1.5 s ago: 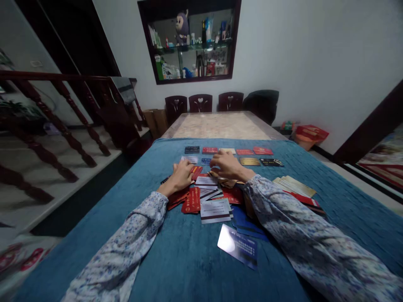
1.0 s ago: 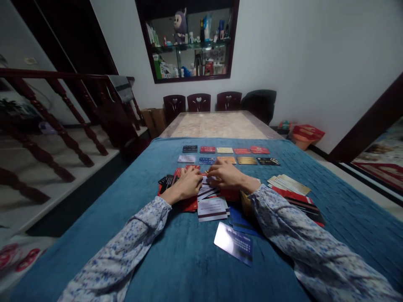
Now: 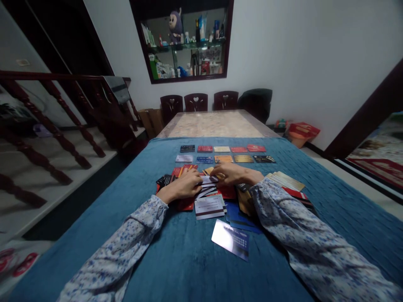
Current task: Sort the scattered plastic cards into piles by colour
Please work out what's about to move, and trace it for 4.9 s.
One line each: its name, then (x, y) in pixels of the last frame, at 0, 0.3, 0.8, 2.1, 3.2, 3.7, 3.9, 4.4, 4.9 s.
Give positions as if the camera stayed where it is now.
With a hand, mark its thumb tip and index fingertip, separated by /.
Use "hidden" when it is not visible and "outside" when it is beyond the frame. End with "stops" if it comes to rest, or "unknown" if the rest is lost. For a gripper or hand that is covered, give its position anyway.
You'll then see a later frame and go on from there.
pale lilac card: (207, 179) (207, 179) (205, 174) (202, 169) (200, 167) (200, 168) (200, 169) (193, 171) (187, 168)
left hand: (201, 187)/(198, 191) (201, 185)/(200, 189) (197, 174)/(198, 177) (190, 174)/(196, 166) (190, 174)/(193, 161) (190, 175)/(193, 164) (190, 176)/(193, 165) (183, 177)/(187, 169) (178, 174)/(183, 167)
right hand: (217, 187)/(210, 179) (217, 183)/(211, 180) (213, 171)/(211, 173) (212, 171)/(206, 162) (212, 170)/(206, 159) (211, 173)/(207, 162) (209, 174)/(206, 164) (202, 177)/(202, 168) (196, 175)/(198, 168)

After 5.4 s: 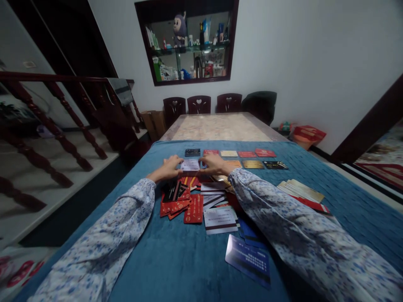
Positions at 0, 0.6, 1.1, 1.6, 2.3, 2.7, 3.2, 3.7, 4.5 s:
left hand: (181, 171)/(185, 164) (181, 167)/(185, 160) (182, 168)/(184, 165) (180, 168)/(183, 167) (179, 168)/(183, 165) (176, 169)/(180, 164) (172, 176)/(177, 171) (169, 186)/(173, 183) (180, 200)/(175, 196)
right hand: (200, 171)/(200, 167) (198, 167)/(198, 163) (199, 168)/(199, 164) (198, 168)/(197, 163) (199, 168)/(198, 164) (202, 165)/(199, 161) (200, 170)/(196, 165) (191, 184)/(185, 177) (186, 191)/(178, 190)

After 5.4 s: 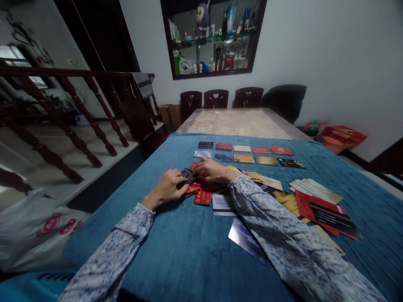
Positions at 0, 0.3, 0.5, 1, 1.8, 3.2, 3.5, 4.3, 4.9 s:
black card with light lettering: (188, 176) (187, 173) (186, 171) (185, 169) (187, 168) (187, 168) (190, 163) (199, 152) (205, 145)
left hand: (187, 184)/(188, 185) (182, 177)/(184, 181) (180, 176)/(186, 175) (177, 174)/(181, 167) (178, 178)/(181, 167) (177, 175)/(183, 166) (180, 169)/(185, 162) (191, 156)/(194, 151) (197, 149)/(200, 144)
right hand: (199, 177)/(193, 179) (194, 172)/(192, 174) (193, 168)/(193, 171) (198, 168)/(192, 165) (199, 173)/(190, 163) (196, 174)/(195, 165) (197, 170)/(198, 162) (207, 157)/(206, 151) (212, 149)/(212, 145)

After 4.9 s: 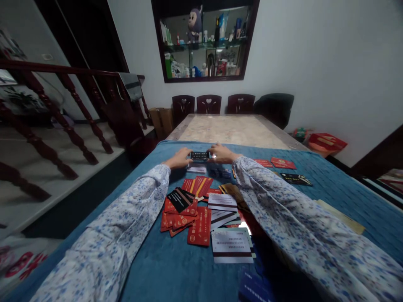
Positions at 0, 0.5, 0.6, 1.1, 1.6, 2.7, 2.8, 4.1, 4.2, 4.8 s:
left hand: (191, 161)/(193, 155) (193, 159)/(195, 153) (193, 159)/(195, 154) (193, 159)/(196, 157) (192, 160)/(195, 159) (190, 159)/(194, 157) (190, 159)/(194, 156) (203, 171)/(207, 165) (210, 174)/(213, 171) (232, 189)/(228, 194)
right hand: (208, 161)/(207, 157) (208, 159)/(207, 155) (208, 159)/(207, 155) (208, 160)/(209, 158) (209, 161)/(208, 156) (206, 160)/(209, 155) (206, 159)/(208, 154) (233, 165)/(230, 167) (237, 169)/(232, 171) (242, 187)/(235, 185)

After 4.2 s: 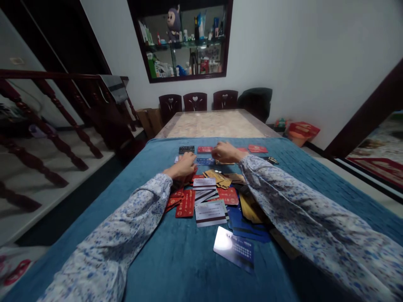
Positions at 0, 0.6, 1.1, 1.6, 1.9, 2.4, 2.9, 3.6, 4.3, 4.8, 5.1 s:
gold card with dark stripe: (212, 174) (212, 174) (212, 174) (230, 181) (233, 181) (235, 182) (236, 176) (235, 173) (234, 172) stops
left hand: (195, 165)/(198, 162) (213, 174)/(211, 179) (221, 181)/(220, 186) (219, 184)/(225, 186) (222, 185)/(226, 186) (224, 186)/(228, 185) (223, 179)/(225, 183) (218, 178)/(229, 171) (214, 178)/(226, 171) (215, 177)/(226, 168) (215, 177)/(226, 167)
right hand: (218, 157)/(215, 160) (222, 172)/(217, 171) (227, 180)/(223, 180) (234, 182)/(227, 179) (229, 190)/(230, 183) (234, 187)/(233, 186) (241, 176)/(235, 179) (242, 174)/(231, 168) (239, 179)/(229, 166) (240, 179)/(229, 164) (236, 178)/(230, 166)

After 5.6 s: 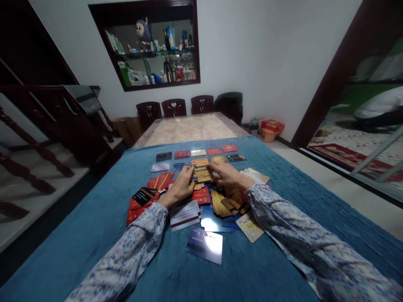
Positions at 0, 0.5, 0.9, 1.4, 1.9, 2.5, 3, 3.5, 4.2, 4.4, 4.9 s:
gold card with dark stripe: (202, 174) (203, 173) (202, 165) (200, 160) stops
left hand: (192, 182)/(198, 173) (194, 182)/(197, 175) (193, 174)/(195, 168) (192, 167)/(193, 163) (191, 168)/(192, 167) (190, 169)/(192, 167) (191, 169)/(194, 167) (191, 169)/(194, 166) (191, 169)/(195, 166) (192, 170)/(196, 167) (204, 177)/(208, 175)
right hand: (213, 180)/(205, 169) (212, 177)/(207, 171) (212, 171)/(209, 166) (209, 163)/(207, 161) (208, 165)/(206, 162) (207, 164)/(206, 162) (208, 164)/(205, 163) (207, 163)/(207, 161) (214, 163)/(212, 160) (217, 164)/(213, 161) (226, 176)/(221, 170)

